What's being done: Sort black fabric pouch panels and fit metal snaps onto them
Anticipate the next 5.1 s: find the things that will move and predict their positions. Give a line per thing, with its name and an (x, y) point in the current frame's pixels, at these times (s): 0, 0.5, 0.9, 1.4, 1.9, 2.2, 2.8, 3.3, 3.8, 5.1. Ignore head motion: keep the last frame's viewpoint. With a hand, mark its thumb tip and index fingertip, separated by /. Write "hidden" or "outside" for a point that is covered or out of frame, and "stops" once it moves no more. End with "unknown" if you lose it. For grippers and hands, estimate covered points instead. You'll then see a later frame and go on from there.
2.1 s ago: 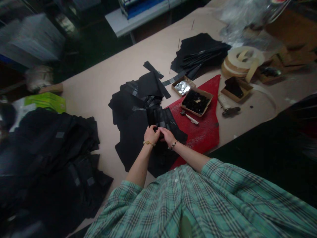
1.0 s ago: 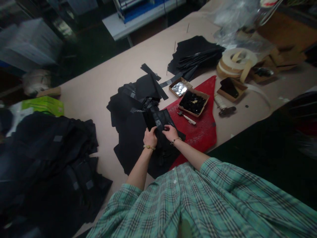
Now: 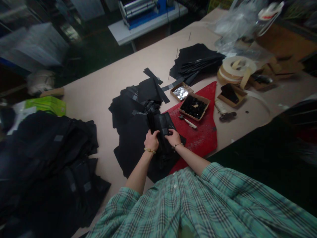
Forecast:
bunch of black fabric panels: (155, 128) (153, 129) (153, 128) (153, 128) (110, 135) (144, 131) (146, 131) (146, 131) (133, 138) (145, 135)
left hand: (156, 136)/(158, 130) (154, 135)/(158, 132) (157, 133)/(158, 132) (154, 132)/(155, 133) (109, 133)/(107, 126) (145, 138)/(145, 135) (154, 139)/(149, 137) (155, 140)/(150, 137) (129, 144)/(129, 138) (150, 140)/(147, 138)
right hand: (166, 136)/(168, 130) (165, 135)/(168, 130) (163, 135)/(164, 131) (162, 137)/(162, 132) (161, 136)/(161, 133) (157, 139)/(157, 135) (155, 138)/(155, 136) (156, 139)/(155, 134) (153, 141)/(152, 137) (151, 139)/(151, 138)

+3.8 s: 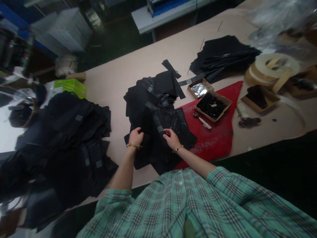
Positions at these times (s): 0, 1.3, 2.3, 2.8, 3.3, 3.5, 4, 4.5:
bunch of black fabric panels: (144, 129) (156, 127) (155, 128) stops
left hand: (140, 133)/(140, 128) (161, 133)/(157, 131) (153, 138)/(153, 130) (160, 138)/(158, 135) (159, 139)/(158, 135) (161, 139)/(157, 135) (154, 139)/(157, 135) (157, 138)/(157, 137)

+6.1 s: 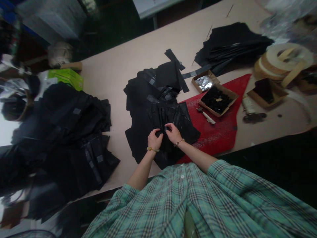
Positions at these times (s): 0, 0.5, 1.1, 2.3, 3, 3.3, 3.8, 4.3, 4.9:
bunch of black fabric panels: (159, 126) (159, 126) (157, 126) (156, 125) (154, 126) (156, 126) (155, 124) (129, 125) (156, 124)
left hand: (162, 134)/(160, 130) (162, 134)/(160, 131) (161, 133)/(160, 132) (157, 133)/(156, 129) (159, 132)/(157, 133) (158, 133)/(160, 131) (156, 133)/(156, 127) (129, 134)/(133, 127) (160, 131)/(156, 129)

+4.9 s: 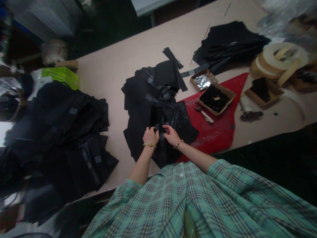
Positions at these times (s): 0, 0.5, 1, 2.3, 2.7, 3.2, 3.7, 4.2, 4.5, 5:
bunch of black fabric panels: (154, 123) (157, 121) (157, 122) (155, 126) (113, 136) (80, 169) stops
left hand: (158, 131)/(155, 128) (159, 131)/(157, 129) (159, 129)/(157, 128) (157, 135)/(157, 134) (107, 142)/(109, 136) (125, 143)/(123, 139) (160, 136)/(157, 131) (157, 127)/(158, 125) (162, 128)/(160, 126) (163, 134)/(161, 129)
right hand: (164, 135)/(162, 127) (163, 137)/(162, 126) (162, 137)/(162, 127) (159, 135)/(158, 129) (161, 131)/(160, 125) (171, 132)/(171, 128) (169, 131)/(169, 128) (163, 132)/(163, 127) (161, 133)/(161, 129) (164, 133)/(164, 130)

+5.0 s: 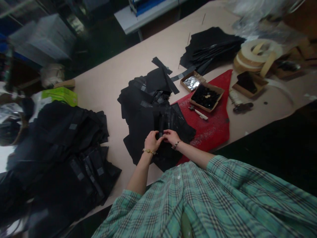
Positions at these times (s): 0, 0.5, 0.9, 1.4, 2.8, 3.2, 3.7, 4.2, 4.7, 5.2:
bunch of black fabric panels: (158, 129) (153, 132) (158, 130) (156, 130) (147, 134) (158, 131) (156, 130) (156, 128) (153, 130) (143, 136)
left hand: (161, 137)/(159, 132) (151, 135)/(152, 128) (159, 138)/(158, 132) (154, 138)/(158, 134) (148, 136)/(146, 128) (162, 140)/(159, 133) (162, 136)/(158, 132) (162, 135)/(158, 131) (155, 135)/(152, 131) (144, 137)/(142, 130)
right hand: (162, 136)/(162, 132) (167, 135)/(166, 131) (168, 136)/(167, 133) (170, 138)/(169, 134) (168, 139)/(167, 133) (166, 145)/(160, 139) (167, 137)/(165, 130) (163, 136)/(161, 131) (156, 132)/(159, 130) (154, 134)/(155, 131)

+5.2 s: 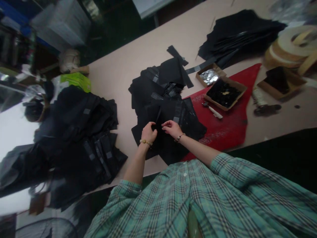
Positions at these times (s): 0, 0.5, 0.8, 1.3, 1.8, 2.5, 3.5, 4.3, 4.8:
bunch of black fabric panels: (155, 127) (37, 162) (45, 161) stops
black fabric panel with strap: hidden (164, 131) (164, 131) (163, 131) (163, 129) (164, 128) (162, 125) (150, 128) (162, 132)
left hand: (154, 129)/(153, 122) (72, 158)/(65, 151) (147, 133)/(145, 130) (178, 128)/(176, 126) (180, 126)/(176, 124) (178, 121)/(175, 124) (162, 119)/(162, 115) (144, 121)/(143, 120) (173, 135)/(169, 132)
right hand: (165, 128)/(165, 125) (180, 127)/(182, 125) (180, 129)/(181, 126) (180, 128)/(180, 124) (181, 126)/(181, 121) (179, 124)/(178, 122) (177, 129)/(175, 123) (173, 134)/(170, 127) (176, 132)/(175, 128)

